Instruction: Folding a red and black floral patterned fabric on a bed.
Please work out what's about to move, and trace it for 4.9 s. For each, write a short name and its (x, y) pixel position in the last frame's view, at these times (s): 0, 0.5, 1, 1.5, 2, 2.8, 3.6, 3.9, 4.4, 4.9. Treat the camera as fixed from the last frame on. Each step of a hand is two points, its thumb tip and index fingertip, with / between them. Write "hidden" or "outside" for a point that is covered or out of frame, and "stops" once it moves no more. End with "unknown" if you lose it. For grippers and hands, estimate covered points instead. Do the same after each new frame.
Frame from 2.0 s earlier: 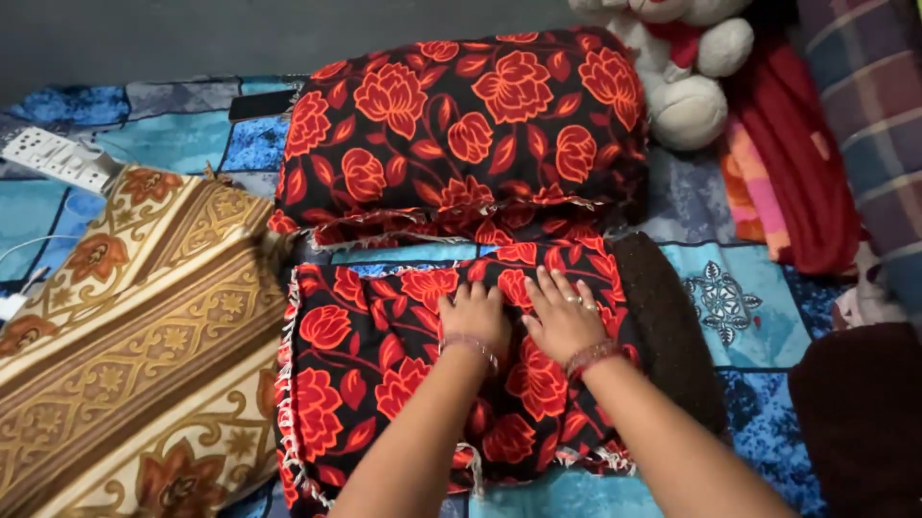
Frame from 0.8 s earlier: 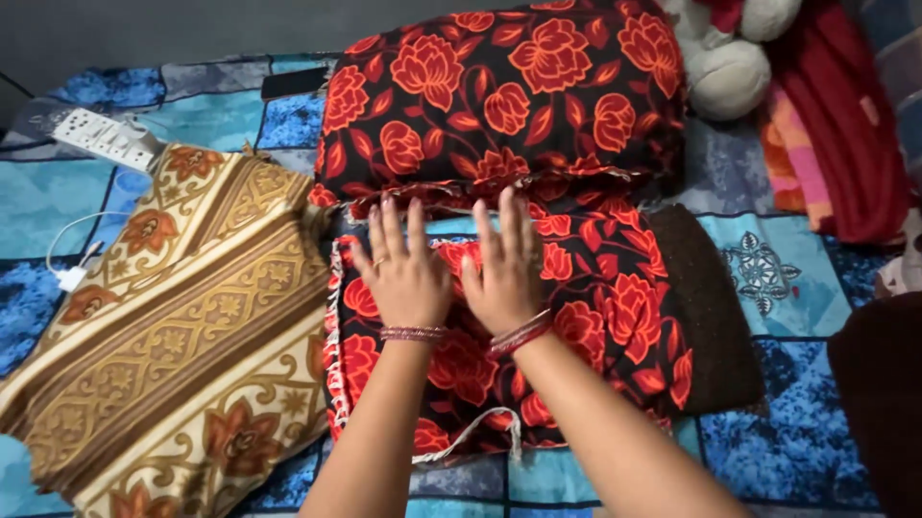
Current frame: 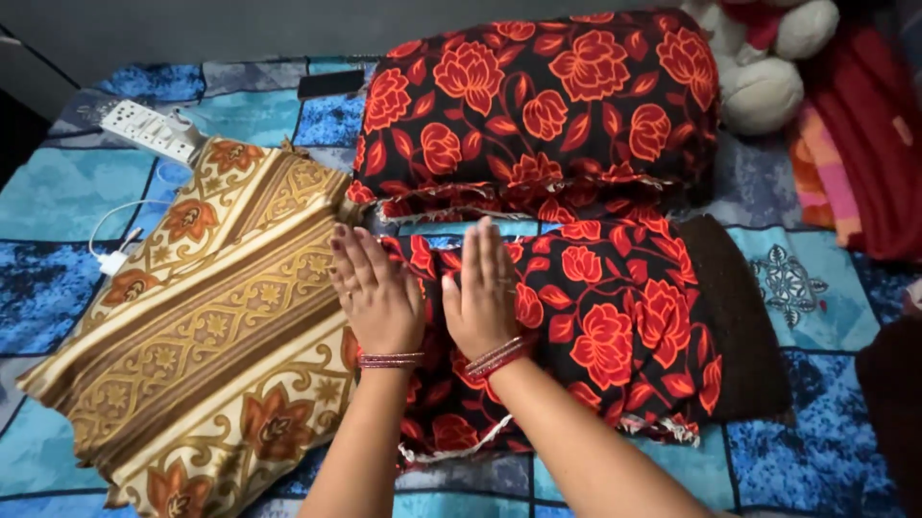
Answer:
flat brown pillow in red and black floral cover: (569, 334) (556, 319) (552, 331) (563, 319) (561, 313) (546, 329) (552, 325) stops
left hand: (406, 263)/(365, 226) (455, 299)/(433, 255) (492, 294)/(477, 250) (503, 263)/(480, 217) (534, 211)/(501, 159) (579, 258)/(558, 223) (543, 285)/(518, 248) (485, 273)/(453, 237) (480, 296)/(445, 262) (471, 299)/(448, 268)
right hand: (443, 279)/(464, 228) (483, 340)/(479, 288) (504, 304)/(510, 257) (533, 260)/(553, 212) (548, 210)/(576, 161) (591, 255)/(602, 222) (599, 266)/(612, 229) (556, 275)/(575, 226) (498, 293)/(501, 254) (477, 294)/(480, 256)

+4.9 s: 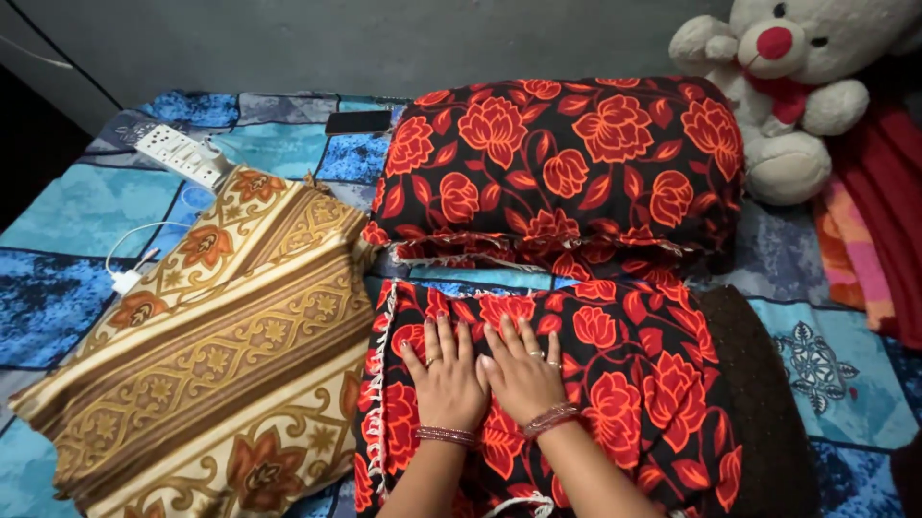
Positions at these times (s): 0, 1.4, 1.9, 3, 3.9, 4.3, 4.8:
flat brown pillow in red and black floral cover: (569, 403) (569, 412) (566, 407) (572, 409) (582, 442) (577, 426) (586, 439)
left hand: (479, 359)/(457, 322) (543, 378)/(524, 337) (547, 364)/(541, 342) (518, 328)/(504, 307) (542, 342)/(529, 306) (535, 353)/(512, 312) (550, 401)/(543, 347)
right hand: (486, 355)/(492, 314) (554, 397)/(555, 345) (575, 366)/(585, 338) (625, 333)/(624, 310) (553, 338)/(561, 299) (549, 356)/(567, 317) (582, 361)/(599, 325)

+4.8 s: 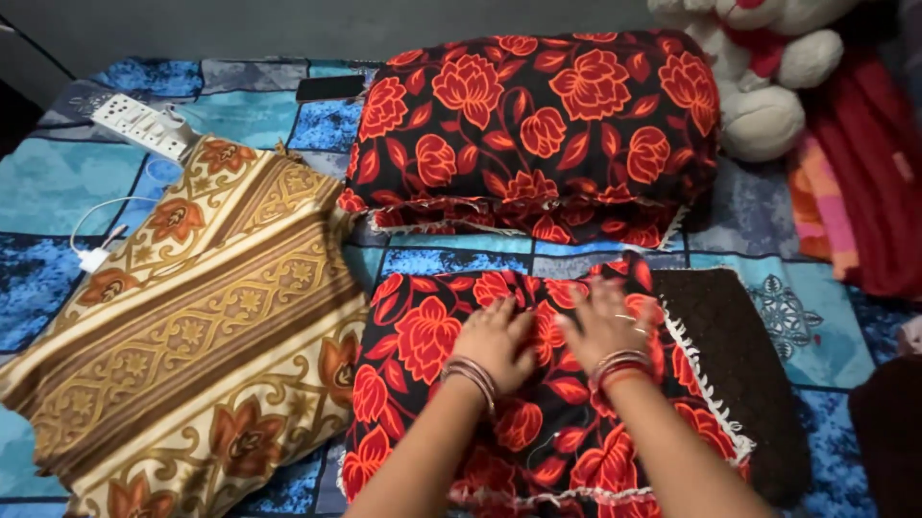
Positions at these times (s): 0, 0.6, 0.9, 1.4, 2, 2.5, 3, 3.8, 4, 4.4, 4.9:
flat brown pillow in red and black floral cover: (565, 391) (559, 390) (564, 384) (563, 385) (570, 384) (574, 394) (564, 328) (557, 323) (548, 317) (564, 315) (567, 322)
left hand: (530, 357)/(522, 306) (519, 325)/(491, 285) (540, 304)/(517, 259) (538, 321)/(532, 280) (474, 310)/(457, 285) (490, 345)/(470, 304) (506, 304)/(502, 253) (615, 421)/(618, 342) (630, 387)/(647, 353) (611, 311)/(601, 267) (632, 322)/(624, 272)
right hand: (561, 318)/(578, 284) (614, 292)/(612, 278) (658, 268)/(677, 242) (566, 304)/(578, 268) (560, 319)/(572, 279) (564, 334)/(567, 309) (537, 305)/(539, 261) (672, 333)/(681, 285) (731, 320)/(733, 309) (696, 263)/(714, 227) (706, 252)/(719, 240)

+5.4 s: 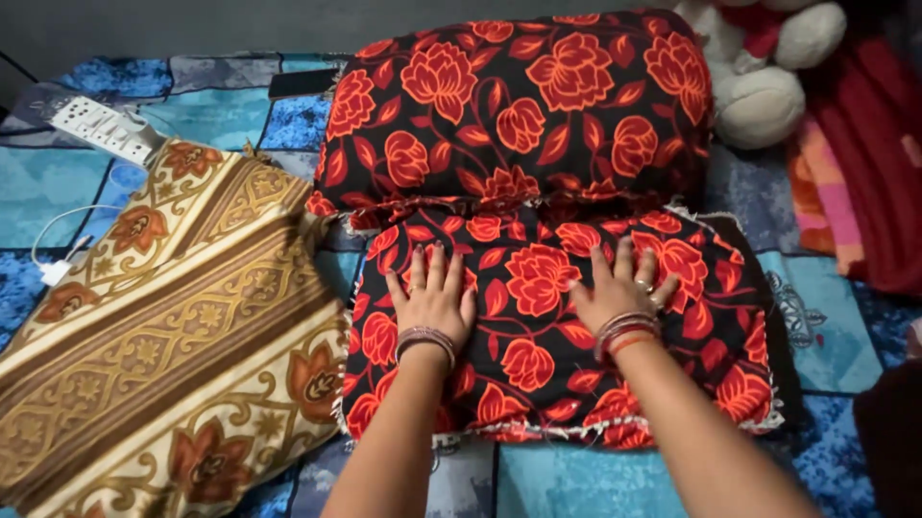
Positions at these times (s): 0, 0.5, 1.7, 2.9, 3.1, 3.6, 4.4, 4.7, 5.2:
flat brown pillow in red and black floral cover: (565, 324) (566, 319) (567, 327) (567, 327) (559, 322) (555, 328) (562, 323) (560, 332) (548, 334)
left hand: (470, 292)/(455, 252) (466, 285)/(458, 243) (465, 286)/(456, 251) (463, 288)/(452, 251) (465, 296)/(452, 256) (467, 297)/(453, 263) (510, 263)/(480, 226) (493, 269)/(472, 222) (477, 264)/(474, 250)
right hand: (568, 280)/(594, 237) (520, 291)/(544, 240) (491, 263)/(512, 219) (487, 304)/(491, 261) (488, 326)/(492, 280) (512, 326)/(525, 280) (530, 287)/(536, 233) (531, 296)/(540, 215) (555, 298)/(555, 266)

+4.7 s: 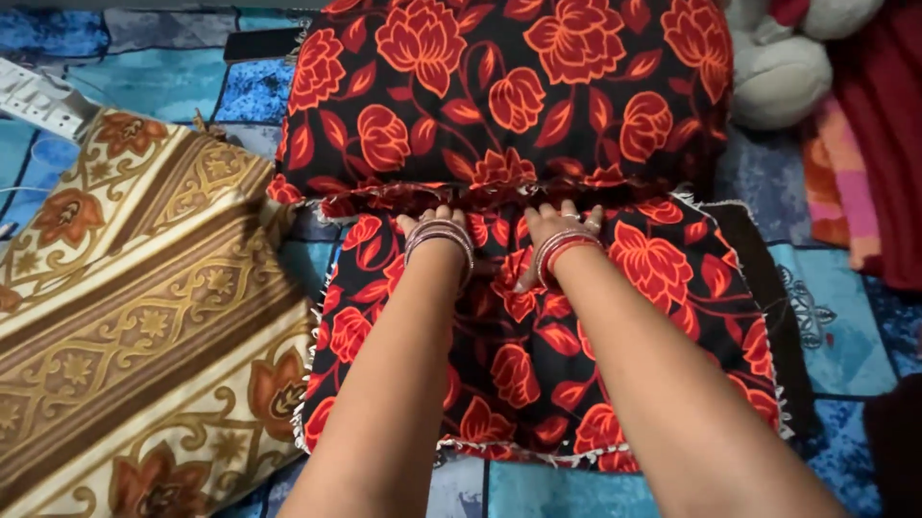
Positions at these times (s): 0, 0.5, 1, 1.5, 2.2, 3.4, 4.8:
flat brown pillow in red and black floral cover: (550, 334) (539, 342) (551, 400) (581, 414) (572, 413) (581, 426) (589, 463)
left hand: (479, 265)/(456, 213) (461, 263)/(458, 247) (494, 468)/(460, 306) (486, 385)/(465, 320) (459, 374)/(460, 356) (460, 381)/(458, 350) (450, 377)/(435, 372)
right hand: (520, 296)/(530, 206) (546, 301)/(548, 267) (556, 422)/(552, 363) (507, 402)/(508, 361) (462, 389)/(479, 329) (477, 390)/(487, 345) (483, 392)/(517, 397)

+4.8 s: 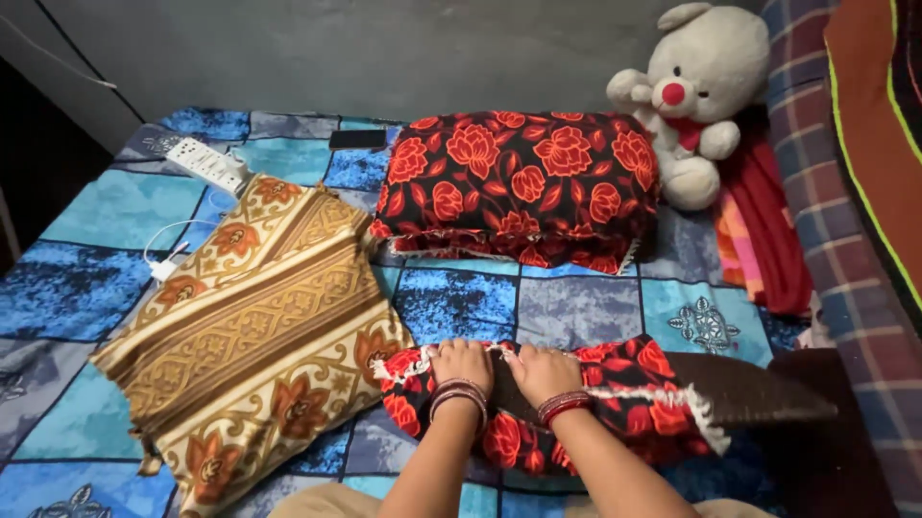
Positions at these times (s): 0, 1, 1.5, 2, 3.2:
flat brown pillow in red and black floral cover: (576, 403) (537, 390) (527, 391) (529, 379) (502, 317)
left hand: (483, 351)/(471, 352) (522, 458)/(520, 444) (500, 359)/(502, 314) (462, 412)/(465, 330) (475, 364)/(456, 304)
right hand: (508, 356)/(529, 363) (538, 359)/(547, 316) (587, 362)/(589, 352) (545, 347)/(524, 296) (507, 364)/(507, 316)

